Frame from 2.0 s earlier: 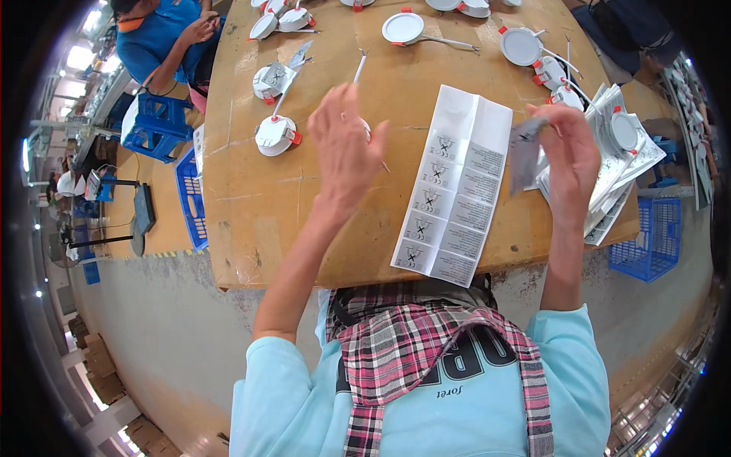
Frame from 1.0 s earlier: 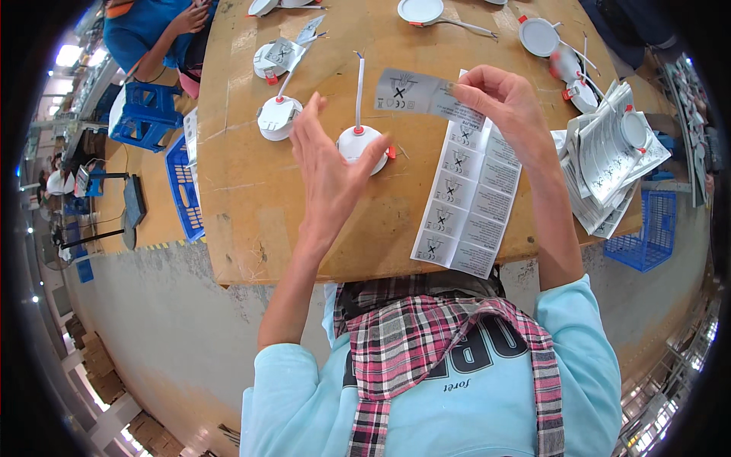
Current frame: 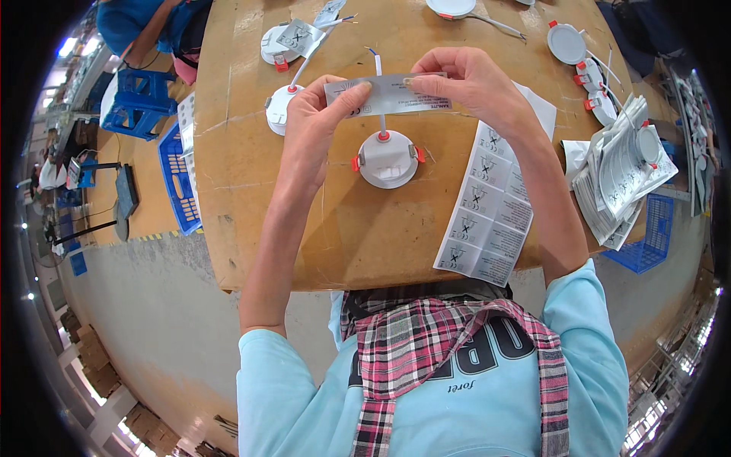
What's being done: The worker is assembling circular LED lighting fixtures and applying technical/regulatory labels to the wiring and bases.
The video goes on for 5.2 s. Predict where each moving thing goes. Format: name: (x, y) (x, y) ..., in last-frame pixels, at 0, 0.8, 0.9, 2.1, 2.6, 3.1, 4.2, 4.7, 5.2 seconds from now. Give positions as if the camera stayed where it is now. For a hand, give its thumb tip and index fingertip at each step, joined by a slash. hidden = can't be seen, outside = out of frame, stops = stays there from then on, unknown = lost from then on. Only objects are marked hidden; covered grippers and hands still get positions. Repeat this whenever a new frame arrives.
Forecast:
round white LED downlight with red clips and cable: (387, 159) (387, 159) (387, 159) (387, 159) (387, 159) (388, 158) (396, 142) (401, 151) (406, 148)
silver printed regulatory label: (387, 94) (383, 89) (383, 88) (384, 91) (383, 90) (389, 91) (399, 78) (387, 102) (394, 85)
left hand: (363, 88)/(362, 94) (362, 79)/(363, 84) (362, 77)/(364, 84) (361, 82)/(361, 85) (362, 81)/(363, 83) (371, 79)/(376, 81) (370, 85)/(375, 69) (415, 75)/(441, 64) (395, 76)/(409, 69)
right hand: (413, 84)/(416, 89) (411, 81)/(412, 61) (411, 81)/(414, 60) (411, 83)/(418, 62) (413, 84)/(421, 64) (432, 61)/(435, 57) (416, 73)/(420, 80) (411, 89)/(415, 84) (416, 82)/(422, 71)

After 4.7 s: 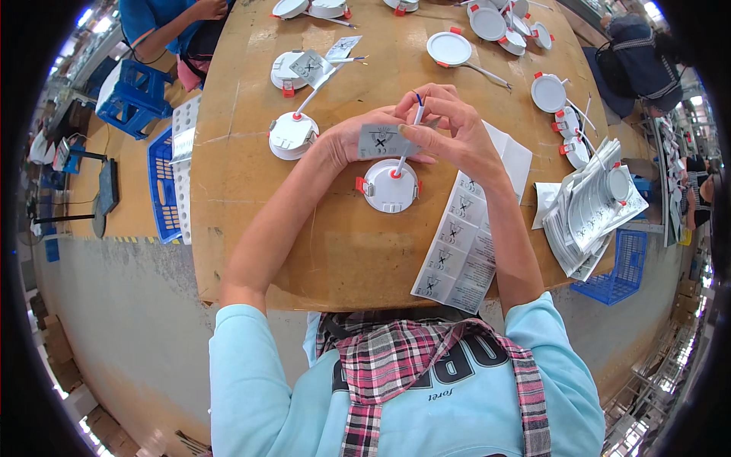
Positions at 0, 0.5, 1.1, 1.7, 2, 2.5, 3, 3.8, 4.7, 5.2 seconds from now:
silver printed regulatory label: (384, 141) (391, 125) (400, 116) (402, 115) (401, 115) (400, 116) (398, 114) (390, 116) (391, 123) (391, 125)
left hand: (411, 119)/(434, 110) (393, 117)/(405, 112) (381, 108)/(395, 107) (381, 109)/(394, 106) (380, 109)/(394, 106) (378, 111)/(394, 106) (368, 103)/(387, 102) (377, 107)/(382, 110) (378, 110)/(380, 116) (374, 111)/(376, 118)
right hand: (407, 132)/(411, 127) (413, 126)/(419, 116) (419, 113)/(424, 113) (421, 111)/(425, 112) (421, 111)/(425, 113) (420, 111)/(424, 112) (419, 112)/(424, 113) (412, 112)/(413, 109) stops

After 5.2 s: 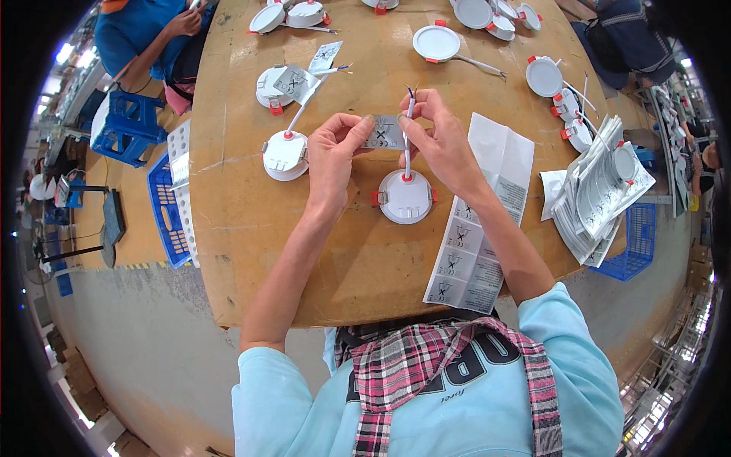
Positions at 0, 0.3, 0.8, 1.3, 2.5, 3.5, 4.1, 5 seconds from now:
right hand: (404, 120)/(406, 111) (404, 121)/(407, 112) (406, 118)/(404, 111) (413, 105)/(408, 122) (415, 107)/(409, 124) (416, 105)/(411, 121) (404, 117)/(408, 108) (403, 120)/(401, 129)

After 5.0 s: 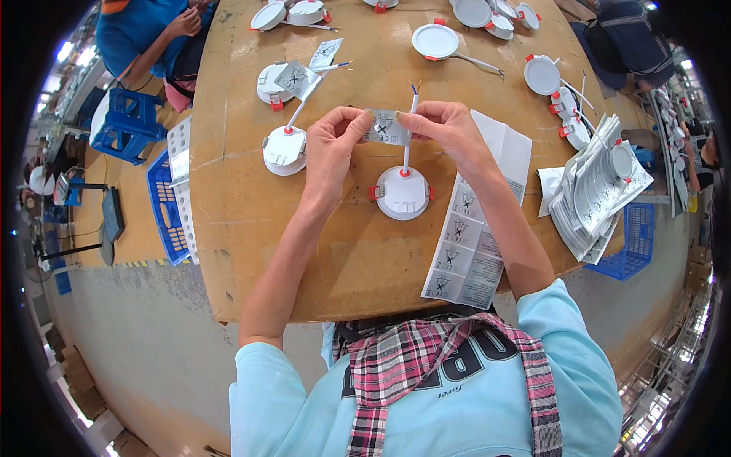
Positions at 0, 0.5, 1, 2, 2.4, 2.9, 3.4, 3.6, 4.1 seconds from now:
round white LED downlight with red clips and cable: (402, 193) (396, 194) (399, 172) (335, 137) (309, 115) stops
round white LED downlight with red clips and cable: (435, 41) (435, 41) (435, 41) (435, 41) (435, 41) (420, 47) (368, 135) stops
silver printed regulatory label: (387, 128) (381, 127) (388, 104) (339, 74) (322, 55) stops
left hand: (365, 115)/(371, 119) (362, 114)/(369, 120) (413, 177)/(387, 141) (350, 152)/(334, 113) (388, 127)/(386, 93) (427, 49)/(416, 32) (362, 122)/(350, 104) (431, 179)/(418, 141) (474, 146)/(459, 148)
right hand: (401, 116)/(399, 126) (401, 114)/(400, 128) (419, 90)/(412, 98) (482, 59)/(445, 69) (520, 57)/(498, 57) (531, 60)/(509, 57) (517, 78)/(496, 79) (505, 134)/(496, 131) (494, 160)/(491, 156)

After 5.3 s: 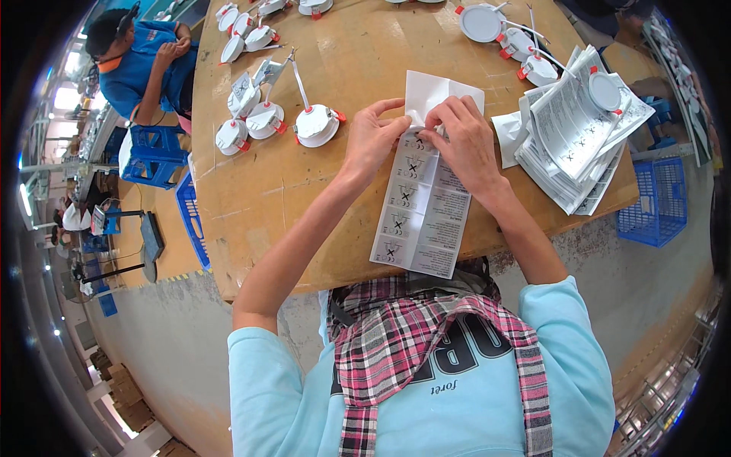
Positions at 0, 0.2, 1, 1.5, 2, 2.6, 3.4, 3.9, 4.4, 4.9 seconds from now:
round white LED downlight with red clips and cable: (316, 126) (316, 126) (316, 126) (316, 126) (316, 126) (336, 160) (327, 172) stops
silver printed regulatory label: (434, 144) (432, 143) (505, 119) (466, 118) (386, 113) (409, 101) (321, 126) (323, 120) stops
white backing sheet of silver labels: (431, 176) (433, 173) (423, 163) (437, 165) stops
left hand: (410, 119)/(404, 106) (409, 115)/(407, 103) (392, 101)/(388, 88) (429, 128)/(426, 104) (386, 120)/(389, 113) (348, 166)/(320, 138) (303, 120)/(306, 123) stops
right hand: (427, 134)/(434, 124) (426, 134)/(428, 124) (534, 111)/(539, 112) (468, 86)/(467, 70) (411, 115)/(417, 97) (424, 99)/(428, 100) (335, 120)/(342, 113) (331, 108)/(334, 95) (337, 107)/(339, 93) (338, 101)/(340, 89)

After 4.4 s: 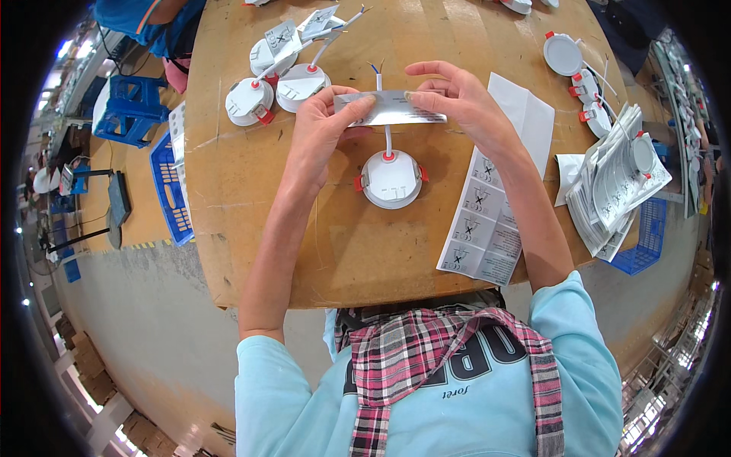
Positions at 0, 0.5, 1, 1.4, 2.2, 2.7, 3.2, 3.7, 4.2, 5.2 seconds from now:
round white LED downlight with red clips and cable: (391, 179) (391, 179) (391, 179) (391, 179) (391, 179) (391, 179) (391, 179) (404, 165) (412, 159) (413, 173)
silver printed regulatory label: (389, 109) (387, 106) (383, 106) (383, 100) (391, 102) (394, 101) (389, 100) (386, 94) (394, 94) (414, 107)
left hand: (367, 99)/(363, 99) (364, 100)/(362, 98) (361, 99)/(359, 96) (359, 100)/(357, 90) (359, 95)/(362, 90) (363, 92)/(365, 90) (363, 94)/(363, 90) (371, 100)/(363, 90) (374, 95)/(368, 84) (387, 93)/(392, 88)
right hand: (413, 97)/(409, 77) (422, 91)/(413, 74) (413, 97)/(411, 75) (418, 87)/(413, 65) (427, 89)/(420, 70) (424, 90)/(423, 73) (420, 89)/(422, 69) (423, 89)/(431, 67) (395, 77)/(395, 78) (413, 88)/(417, 100)

